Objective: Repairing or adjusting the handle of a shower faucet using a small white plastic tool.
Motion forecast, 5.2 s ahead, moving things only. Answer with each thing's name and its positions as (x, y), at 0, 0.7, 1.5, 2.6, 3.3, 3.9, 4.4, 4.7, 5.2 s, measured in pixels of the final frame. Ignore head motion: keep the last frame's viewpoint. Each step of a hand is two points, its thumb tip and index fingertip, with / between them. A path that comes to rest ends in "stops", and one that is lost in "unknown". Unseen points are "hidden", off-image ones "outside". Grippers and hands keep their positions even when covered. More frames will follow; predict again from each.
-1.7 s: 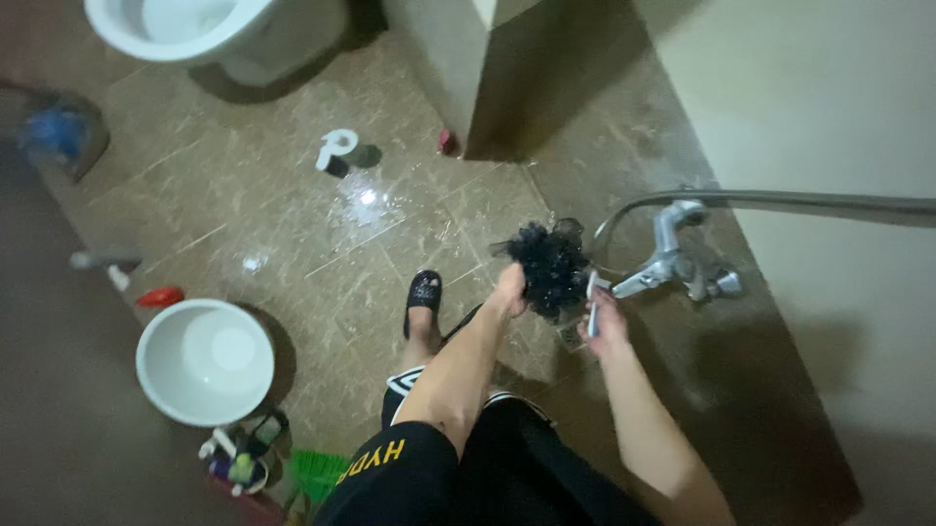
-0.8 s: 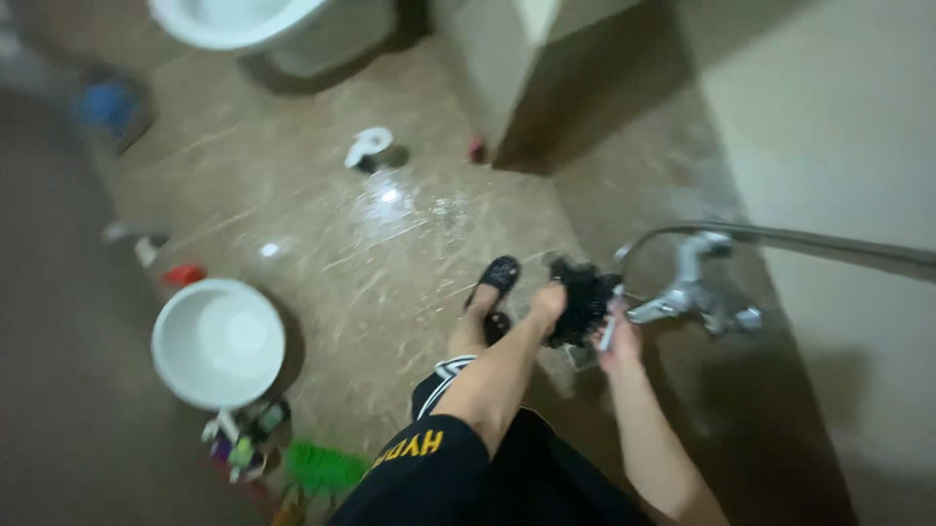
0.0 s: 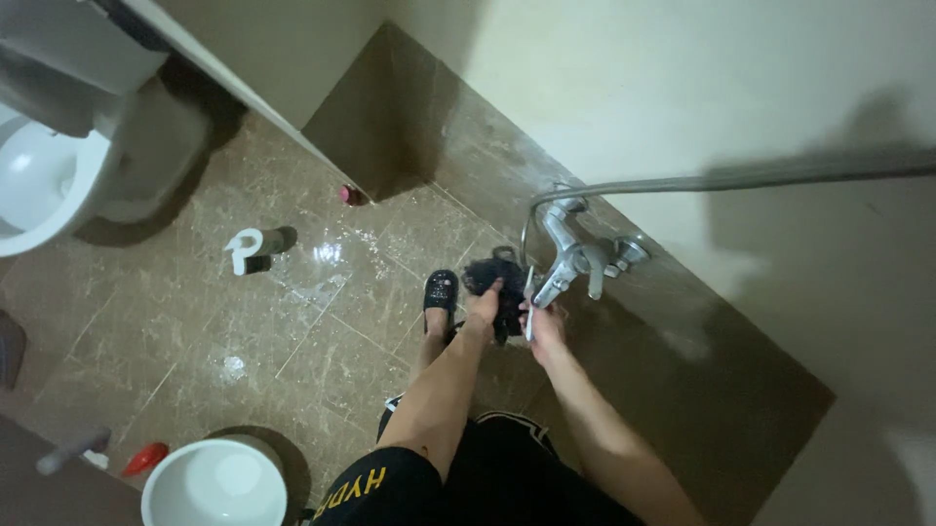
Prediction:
black mesh bath sponge: (497, 285) (489, 271) (453, 265) (411, 273) (418, 276) (358, 295) (325, 384) (307, 436) (271, 429)
small white scrub brush with blue grip: (529, 301) (568, 344) (533, 305) (586, 243) (598, 246) (580, 268) (496, 266) (431, 278) (247, 438)
left hand: (506, 276)/(493, 295) (509, 281)/(503, 278) (459, 266)/(434, 280) (423, 275)/(395, 281) (425, 284)/(404, 280) (361, 308)/(340, 311) (313, 408)/(295, 416) (294, 460)/(281, 480) (248, 459)/(254, 468)
right hand: (527, 295)/(531, 300) (567, 353)/(573, 353) (529, 295)/(536, 294) (575, 251)/(580, 243) (594, 256)/(599, 247) (573, 275)/(583, 269) (494, 262)/(498, 256) (429, 282)/(438, 273) (245, 472)/(263, 446)

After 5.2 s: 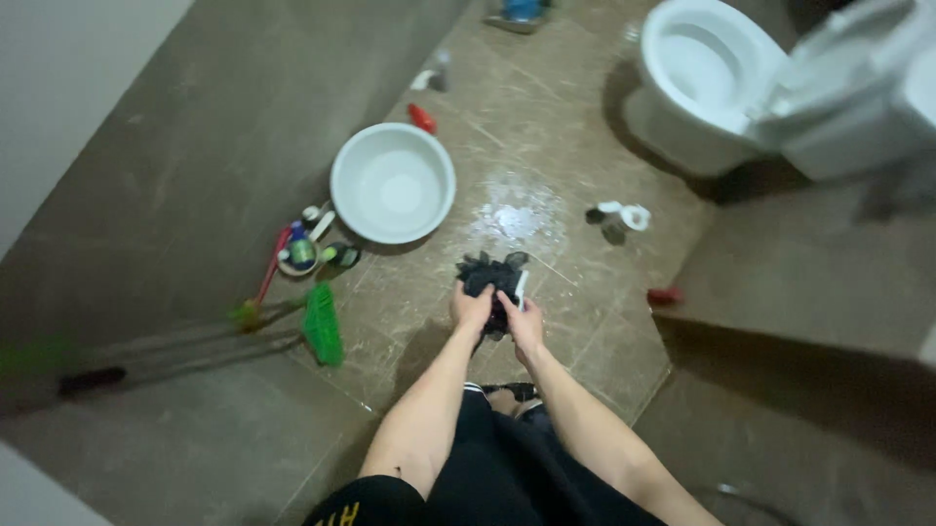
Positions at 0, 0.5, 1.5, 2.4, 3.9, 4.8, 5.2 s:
black mesh bath sponge: (491, 282) (466, 283) (377, 216) (377, 216) hidden hidden hidden
small white scrub brush with blue grip: (521, 291) (488, 274) (485, 261) (615, 384) outside outside outside
left hand: (492, 284)/(474, 280) (464, 282)/(447, 287) (458, 264)/(456, 264) (597, 360)/(593, 371) (681, 514)/(666, 502) outside outside
right hand: (494, 292)/(504, 298) (476, 286)/(480, 287) (478, 274)/(478, 269) (603, 379)/(603, 384) outside outside outside

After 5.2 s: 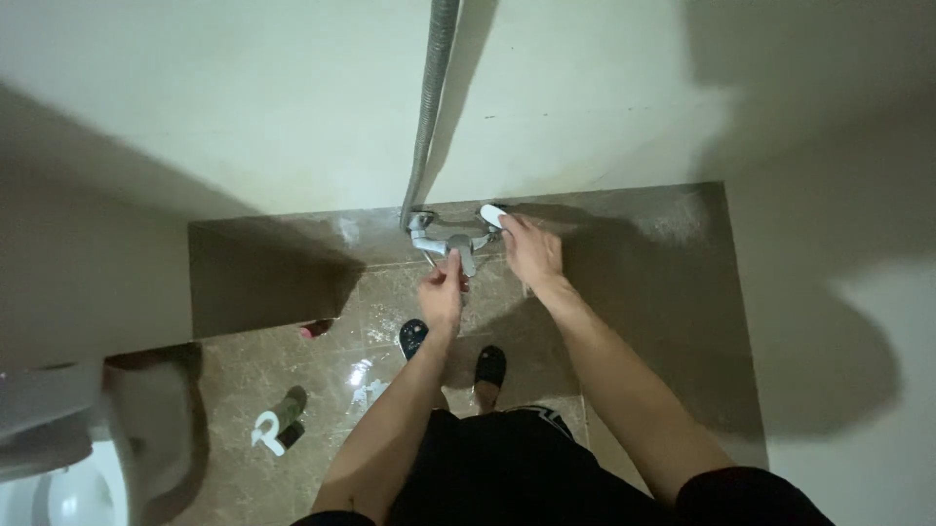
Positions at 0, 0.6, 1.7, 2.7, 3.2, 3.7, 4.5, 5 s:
small white scrub brush with blue grip: (497, 219) (497, 230) (469, 226) (477, 236) (523, 237) (511, 253) (519, 258) (497, 268)
left hand: (457, 253)/(464, 277) (435, 306)/(451, 303) (445, 303)/(455, 310) (449, 301)/(455, 322) (444, 299)/(448, 313) (445, 301)/(454, 306) (454, 309)/(463, 315) (463, 306)/(474, 316)
right hand: (506, 231)/(501, 222) (511, 239)/(504, 235) (480, 232)/(477, 233) (486, 246)/(486, 246) (533, 248)/(528, 243) (512, 241)/(517, 243) (522, 244)/(525, 256) (492, 280)/(492, 274)

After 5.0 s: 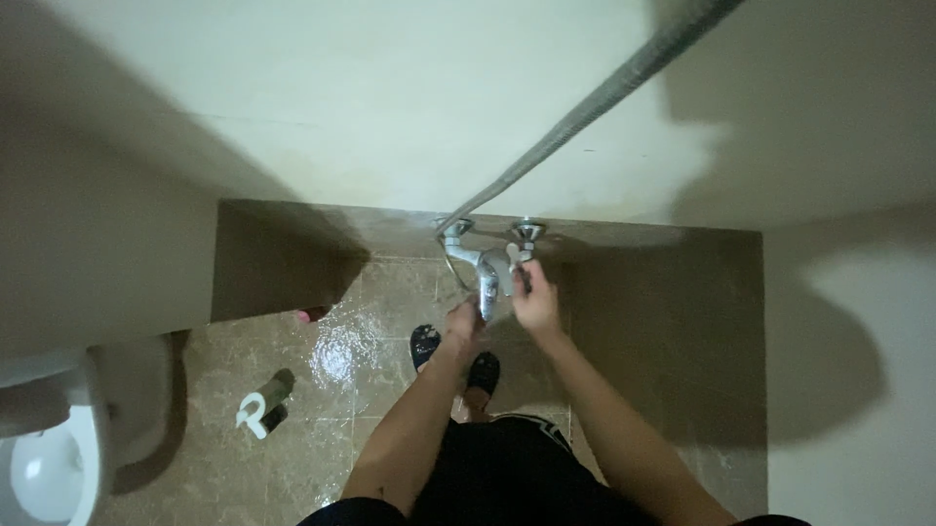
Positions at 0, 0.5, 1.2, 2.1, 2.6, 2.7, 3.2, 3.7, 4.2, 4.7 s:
small white scrub brush with blue grip: (518, 264) (516, 310) (484, 291) (481, 268) (479, 283) (471, 307) (477, 314) (465, 299) (448, 273) (442, 255)
left hand: (475, 299)/(484, 310) (466, 307)/(470, 311) (490, 299)/(488, 303) (492, 282)/(480, 276) (484, 293)/(481, 293) (479, 317)/(468, 324) (482, 318)/(476, 327) (474, 306)/(459, 305) (456, 282)/(444, 275) (446, 265)/(439, 265)
right hand: (512, 276)/(513, 270) (514, 316)/(514, 310) (476, 311)/(486, 309) (515, 332)/(509, 334) (494, 316)/(480, 318) (497, 317)/(483, 316) (494, 322)/(489, 319) (490, 341)/(489, 334) (496, 347)/(493, 350) (506, 354)/(509, 352)

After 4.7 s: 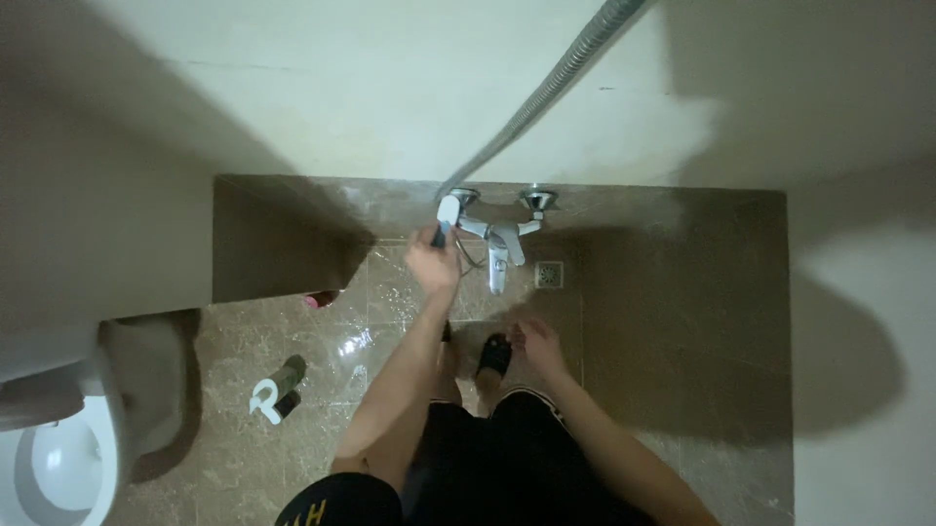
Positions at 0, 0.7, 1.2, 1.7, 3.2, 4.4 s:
small white scrub brush with blue grip: (446, 219) (454, 213) (463, 216) (458, 228) (468, 231) (482, 250)
left hand: (450, 230)/(443, 230) (458, 224)/(445, 222) (474, 224)/(475, 233) (507, 280)/(509, 289) (489, 287)/(487, 286) (482, 287)/(493, 296)
right hand: (513, 319)/(515, 319) (476, 281)/(478, 276) (490, 254)/(485, 225) (466, 238)/(484, 234) (475, 244)/(493, 245) (487, 263)/(505, 260)

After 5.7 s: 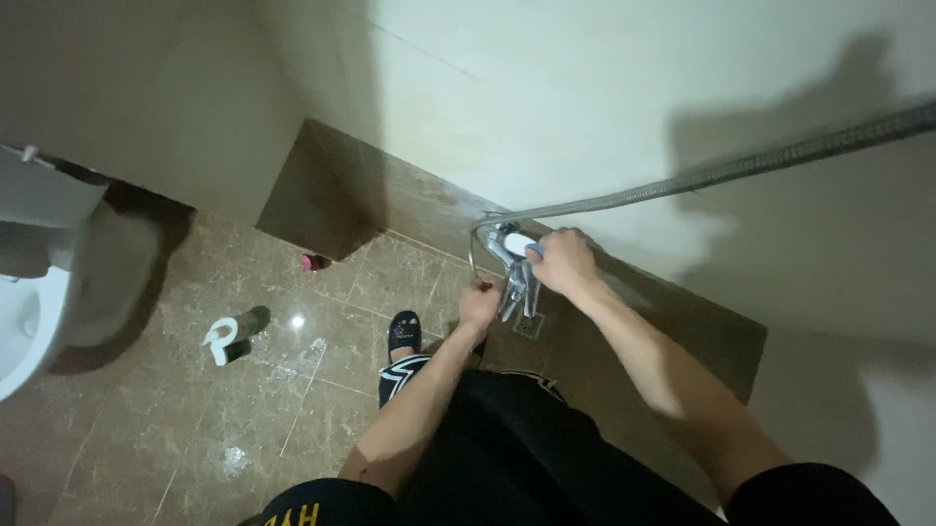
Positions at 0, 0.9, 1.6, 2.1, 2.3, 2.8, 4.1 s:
small white scrub brush with blue grip: (524, 247) (531, 250) (562, 270) (566, 267) (561, 264) (527, 301) (538, 312)
left hand: (497, 288)/(497, 291) (504, 289)/(494, 291) (537, 302)/(528, 307) (539, 305)/(527, 301) (543, 308)/(526, 300) (532, 300)/(514, 295) (496, 295)/(491, 287)
right hand: (530, 259)/(539, 264) (539, 259)/(548, 276) (561, 280)/(561, 294) (563, 276)/(559, 290) (558, 271)/(554, 281) (534, 310)/(516, 316) (542, 320)/(524, 338)

